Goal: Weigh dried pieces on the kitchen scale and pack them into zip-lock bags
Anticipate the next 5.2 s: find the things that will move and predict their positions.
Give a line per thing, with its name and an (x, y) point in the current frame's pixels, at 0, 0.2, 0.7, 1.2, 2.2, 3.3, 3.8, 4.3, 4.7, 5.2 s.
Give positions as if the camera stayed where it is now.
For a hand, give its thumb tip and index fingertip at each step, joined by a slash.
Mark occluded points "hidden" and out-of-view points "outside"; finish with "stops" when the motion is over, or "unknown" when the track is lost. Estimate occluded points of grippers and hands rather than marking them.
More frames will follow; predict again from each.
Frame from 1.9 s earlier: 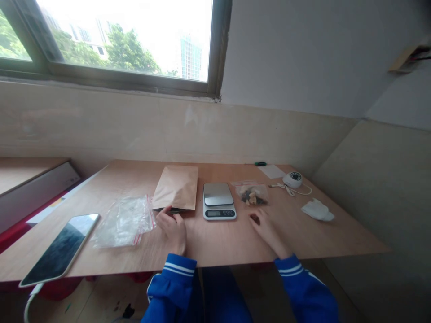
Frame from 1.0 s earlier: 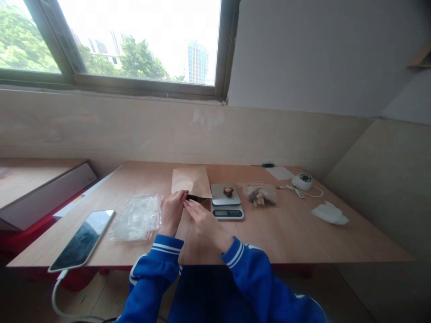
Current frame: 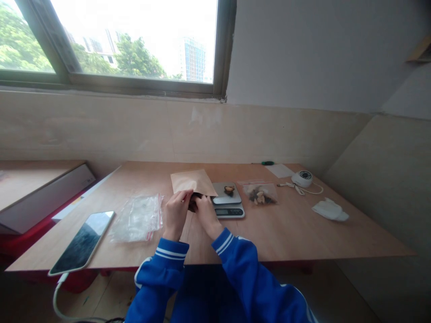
pale cream dried piece: hidden hidden (219, 201) (224, 193) (224, 189) stops
left hand: (191, 193)/(193, 193) (190, 192)/(193, 192) (183, 187)/(185, 187) (180, 192)/(182, 191) (181, 202)/(183, 202) (183, 201)/(184, 201) (186, 204)/(188, 203) (188, 203)/(189, 202) (183, 200)/(184, 200) (184, 202)/(186, 201)
right hand: (196, 203)/(189, 200) (196, 204)/(190, 204) (223, 203)/(219, 205) (224, 198)/(219, 194) (233, 195)/(238, 185) (218, 227)/(204, 219) (188, 213)/(184, 206) unknown

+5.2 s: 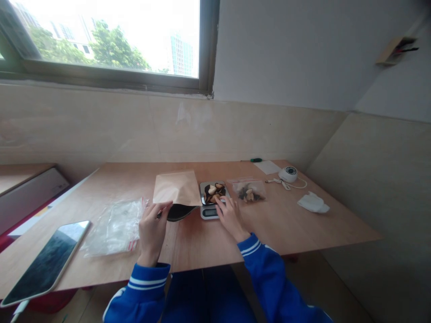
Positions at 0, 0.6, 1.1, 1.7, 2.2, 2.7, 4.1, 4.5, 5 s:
clear zip-lock bag with red seal: hidden hidden hidden (122, 221) (187, 192) (196, 194) (187, 203) (187, 204) (187, 207)
left hand: (170, 207)/(172, 205) (173, 210)/(175, 208) (172, 211)/(175, 210) (143, 220)/(139, 217) (189, 221)/(192, 208) (202, 211)/(206, 202) (186, 215)/(185, 217) (186, 211)/(186, 216) (188, 210)/(189, 215)
right hand: (218, 205)/(215, 197) (177, 223)/(169, 218) unknown

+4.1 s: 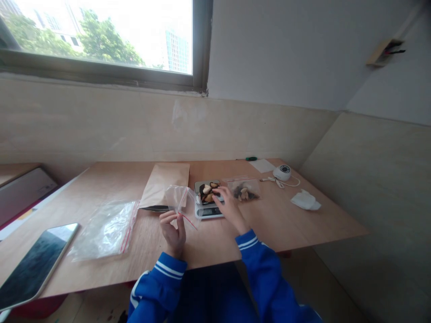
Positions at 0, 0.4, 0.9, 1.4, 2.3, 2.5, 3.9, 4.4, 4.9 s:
clear zip-lock bag with red seal: (181, 203) (181, 204) (181, 207) (182, 207) (182, 209) (183, 209) (182, 211) stops
pale cream dried piece: (207, 189) (207, 189) (207, 189) (207, 189) (207, 189) (207, 189) (206, 191) (202, 191) (182, 204)
right hand: (214, 197)/(212, 193) (212, 203)/(212, 196) (216, 197)/(214, 197) (209, 207)/(208, 200) (216, 195)/(213, 193) (210, 193)/(209, 191) (205, 193)/(196, 187) (204, 189)/(202, 186) (182, 199)/(186, 194)

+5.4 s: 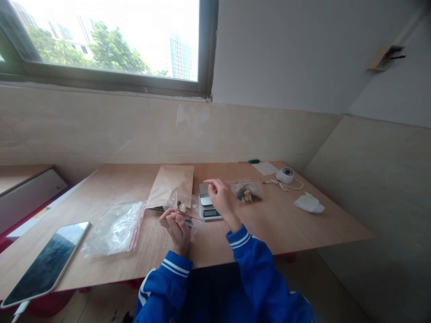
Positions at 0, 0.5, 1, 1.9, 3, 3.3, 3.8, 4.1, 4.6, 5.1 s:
clear zip-lock bag with red seal: (185, 212) (184, 211) (183, 211) (210, 218) (214, 218) (209, 221) stops
round dark dried piece with tan center: (217, 190) (215, 191) (191, 214) hidden hidden hidden hidden hidden hidden hidden
left hand: (178, 217)/(181, 219) (178, 217)/(180, 218) (176, 218)/(178, 218) (188, 209)/(190, 208) (195, 212)/(195, 211) (197, 217)/(200, 214) (197, 217)/(198, 215) (196, 216)/(197, 214) stops
right hand: (209, 188)/(202, 185) (219, 191)/(214, 189) (199, 201)/(196, 195) (226, 208)/(222, 208) (236, 210)/(234, 202) (204, 212)/(202, 212) (203, 210)/(199, 214) (203, 211)/(199, 214) (203, 209)/(198, 213) (204, 212)/(203, 216)

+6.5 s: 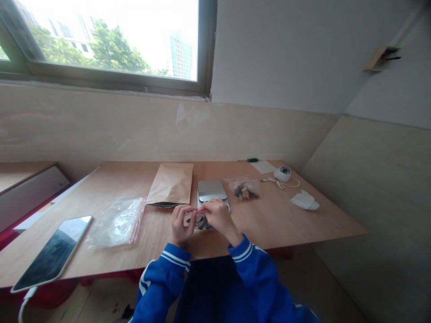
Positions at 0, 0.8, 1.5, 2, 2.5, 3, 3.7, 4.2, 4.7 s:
left hand: (194, 212)/(194, 211) (193, 210)/(194, 211) (199, 212)/(198, 211) (199, 212)/(199, 211) (201, 212)/(202, 211) (200, 212)/(201, 210) (197, 214)/(195, 208) (207, 213)/(205, 214) (213, 215)/(211, 215)
right hand: (201, 208)/(198, 213) (206, 209)/(204, 211) (209, 206)/(206, 212) (207, 211)/(205, 212) (212, 205)/(209, 213) (217, 207)/(216, 211) (225, 210)/(223, 212) (226, 213)/(224, 215) (223, 214)/(223, 217)

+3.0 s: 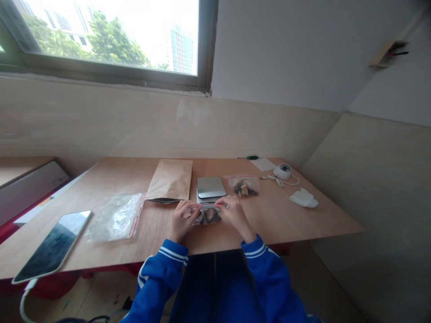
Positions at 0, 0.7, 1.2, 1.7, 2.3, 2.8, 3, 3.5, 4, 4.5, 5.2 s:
clear zip-lock bag with red seal: (205, 214) (205, 217) (208, 218) (210, 219) (211, 219) (213, 219) (213, 220) (212, 220) (215, 226) (250, 198) (245, 191)
left hand: (199, 208)/(200, 206) (195, 211)/(194, 204) (205, 210)/(204, 211) (211, 211)/(209, 212) (212, 213)/(211, 214) (210, 214)/(209, 215) (207, 213)/(206, 215) (208, 216)/(209, 214) (203, 221)/(209, 220) (182, 206)/(185, 201) (158, 196)/(163, 189)
right hand: (216, 203)/(214, 207) (224, 206)/(222, 209) (224, 209)/(222, 212) (221, 210)/(221, 214) (216, 212)/(216, 214) (221, 209)/(219, 215) (219, 211)/(217, 212) (219, 212)/(213, 217) (225, 217)/(218, 216) (263, 189)/(260, 184) (235, 198)/(233, 187)

